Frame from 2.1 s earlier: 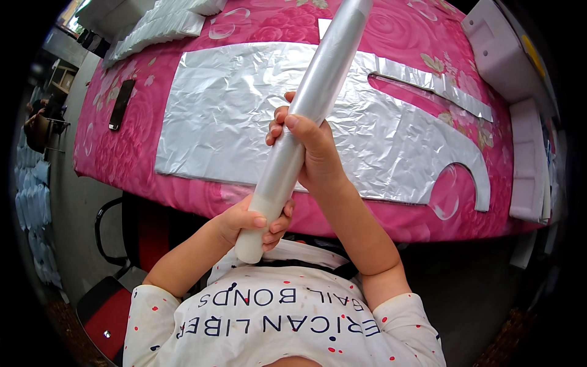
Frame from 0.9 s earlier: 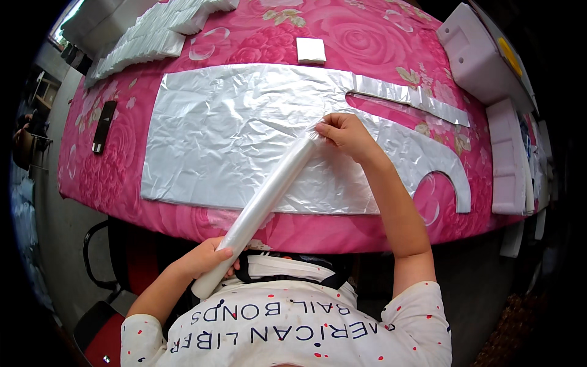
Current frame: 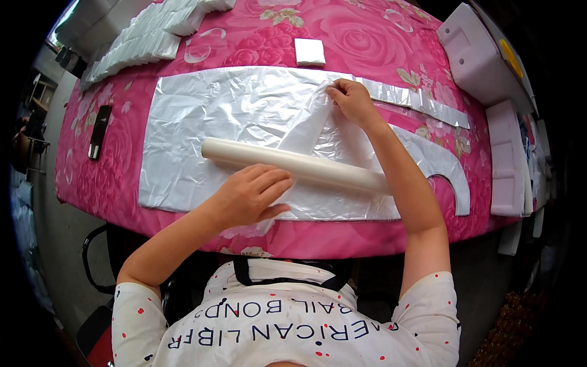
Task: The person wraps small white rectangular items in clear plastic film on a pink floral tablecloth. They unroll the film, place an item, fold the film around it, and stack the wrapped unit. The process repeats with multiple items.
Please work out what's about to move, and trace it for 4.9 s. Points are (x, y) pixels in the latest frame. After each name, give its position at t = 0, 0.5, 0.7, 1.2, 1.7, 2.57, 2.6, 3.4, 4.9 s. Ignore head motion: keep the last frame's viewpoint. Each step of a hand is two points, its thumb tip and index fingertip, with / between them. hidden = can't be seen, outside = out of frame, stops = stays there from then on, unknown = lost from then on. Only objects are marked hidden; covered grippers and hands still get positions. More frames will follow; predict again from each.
white plastic pipe: (298, 167) (298, 167) (338, 146) (316, 187) (310, 97) stops
thin white plastic apron: (303, 138) (300, 144) (296, 164) (293, 163) (292, 169) (293, 148) (293, 146) (295, 144) (298, 160)
left hand: (283, 210)/(289, 178) (298, 256)/(300, 208) (300, 257)/(304, 210) (299, 259)/(310, 221) (278, 250)/(291, 233) (288, 198)/(275, 150) (286, 186)/(271, 144) (285, 170)/(293, 148) (312, 189)/(287, 139)
right hand: (327, 90)/(328, 94) (314, 167)/(311, 142) (353, 160)/(354, 135) (335, 195)/(328, 171) (324, 122)/(313, 101) (305, 164)/(307, 170) (303, 161)/(308, 170) (316, 159)/(300, 142) (296, 156)/(305, 169)

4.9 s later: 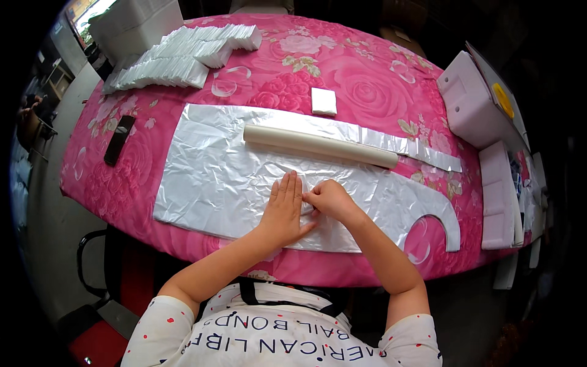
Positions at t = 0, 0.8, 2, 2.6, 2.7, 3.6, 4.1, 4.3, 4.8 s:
white plastic pipe: (321, 145) (321, 145) (321, 145) (337, 191) (324, 205) (349, 209) (344, 214) (347, 214) (350, 215)
thin white plastic apron: (305, 197) (273, 209) (329, 98) stops
thin white plastic apron: (257, 179) (257, 179) (257, 179) (257, 179) (257, 179) (257, 179) (302, 183) (293, 183) (285, 181)
left hand: (315, 224)/(297, 179) (250, 271)/(254, 270) (242, 236)/(248, 225) (316, 240)/(320, 211) (328, 235)/(328, 198) (359, 243)/(358, 206) (351, 247)/(354, 211) (362, 248)/(361, 212) (365, 254)/(368, 216)
right hand: (303, 194)/(310, 206) (251, 215)/(253, 186) (342, 102)/(348, 98) (350, 216)/(358, 193) (343, 227)/(344, 205) (442, 209)/(446, 201) (449, 225)/(451, 223) (445, 222)/(450, 222) (459, 218)/(466, 210)

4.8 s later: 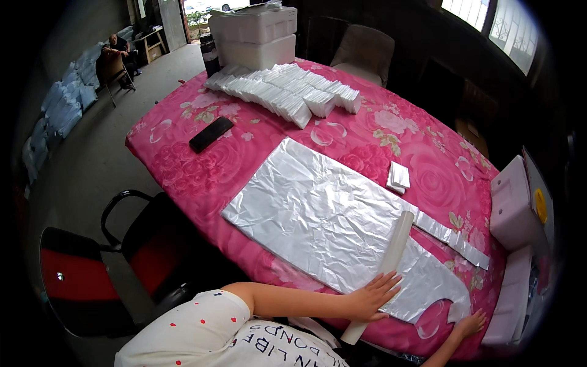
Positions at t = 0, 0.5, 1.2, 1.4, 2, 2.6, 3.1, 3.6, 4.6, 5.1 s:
white plastic pipe: (386, 277) (384, 277) (389, 276) (389, 276) (378, 276) (382, 275) (382, 275) (382, 275) (334, 243) (271, 208)
thin white plastic apron: (344, 234) (343, 233) (359, 243) (352, 240) (342, 239) (343, 231) (363, 234) (329, 226) (326, 223) (287, 190)
left hand: (384, 315)/(399, 284) (379, 314)/(395, 286) (390, 308)/(402, 283) (368, 278)/(370, 276) (332, 231)/(346, 218) (362, 276)/(376, 254) (362, 278)/(375, 255) (367, 279)/(379, 255) (286, 180)/(298, 183) (230, 237)/(231, 221)
right hand: (471, 310)/(479, 304) (446, 294)/(456, 284) (405, 296)/(410, 291) (362, 310)/(370, 296) (343, 324)/(354, 325) (403, 222)/(392, 234) (493, 234)/(493, 226) (281, 216)/(291, 199) (278, 285)/(269, 261) (256, 215)/(257, 194)

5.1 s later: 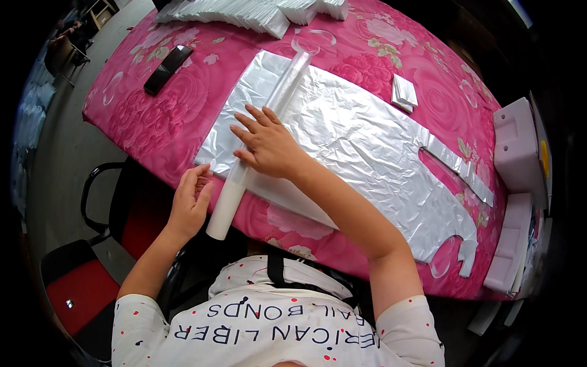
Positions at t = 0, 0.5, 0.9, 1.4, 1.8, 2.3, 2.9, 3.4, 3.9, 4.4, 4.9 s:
white plastic pipe: (255, 139) (248, 131) (329, 152) (323, 190) (303, 205) (299, 209) (321, 193) (347, 182) (409, 172) (367, 203) (385, 131)
thin white plastic apron: (271, 112) (263, 95) (359, 117) (349, 170) (339, 184) (348, 183) (358, 174) (372, 170) (360, 180) (360, 182) (355, 192)
left hand: (212, 188)/(209, 166) (227, 212)/(250, 188) (293, 235)/(314, 224) (291, 224)/(290, 231) (274, 241)/(279, 245) (261, 249)/(266, 254) (303, 202)/(321, 173) (321, 256)/(341, 215) (333, 265)/(351, 224) (333, 268)/(354, 233) (314, 259)/(339, 243)
right hand: (238, 152)/(235, 125) (245, 108)/(254, 96) (339, 134)/(328, 109) (362, 143)/(360, 140) (391, 145)/(385, 143) (405, 143)/(403, 148) (411, 139)/(408, 143) (409, 138)/(410, 135) (417, 197)/(425, 179) (391, 222)/(393, 200) (398, 156)/(399, 136)

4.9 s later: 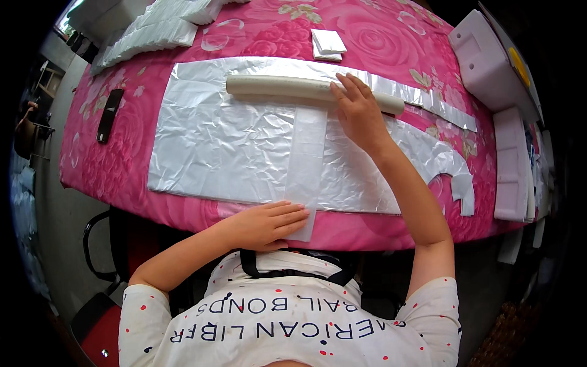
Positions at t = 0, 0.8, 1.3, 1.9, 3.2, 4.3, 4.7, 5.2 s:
thin white plastic apron: (305, 163) (305, 179) (312, 138) (312, 137) (316, 153) (227, 235) (266, 169) (344, 41)
left hand: (286, 244)/(305, 221) (288, 201)/(302, 173) (307, 186)/(309, 149) (296, 159)/(310, 139) (321, 177)/(313, 135) (233, 240)/(240, 239) (238, 228)/(233, 204) (252, 213)/(249, 178)
right hand: (341, 111)/(332, 90) (323, 189)/(312, 175) (318, 161)/(323, 157) (331, 153)/(314, 134) (318, 150)/(325, 163) (216, 245)/(207, 216) (278, 150)/(280, 145) (335, 64)/(345, 55)

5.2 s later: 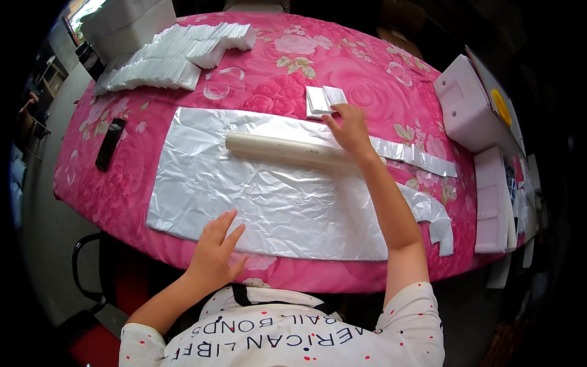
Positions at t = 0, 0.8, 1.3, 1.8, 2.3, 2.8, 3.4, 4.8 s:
white plastic pipe: (307, 151) (328, 212) (331, 216) stops
thin white plastic apron: (280, 188) (280, 188) (349, 209) (345, 205) (318, 197) (281, 183) (293, 186) (282, 178)
left hand: (245, 258)/(244, 227) (329, 255)/(341, 219) (333, 257)/(346, 226) (334, 258)/(348, 227) (347, 245)/(349, 215) (198, 179)/(199, 179) (317, 229)/(322, 199) (319, 229)/(325, 199)
right hand: (326, 121)/(336, 111) (425, 213)/(434, 201) (397, 221)/(408, 203) (432, 211)/(438, 203) (367, 236)/(373, 228) (315, 276)/(336, 271) (318, 277)/(333, 278) (174, 186)/(176, 175)

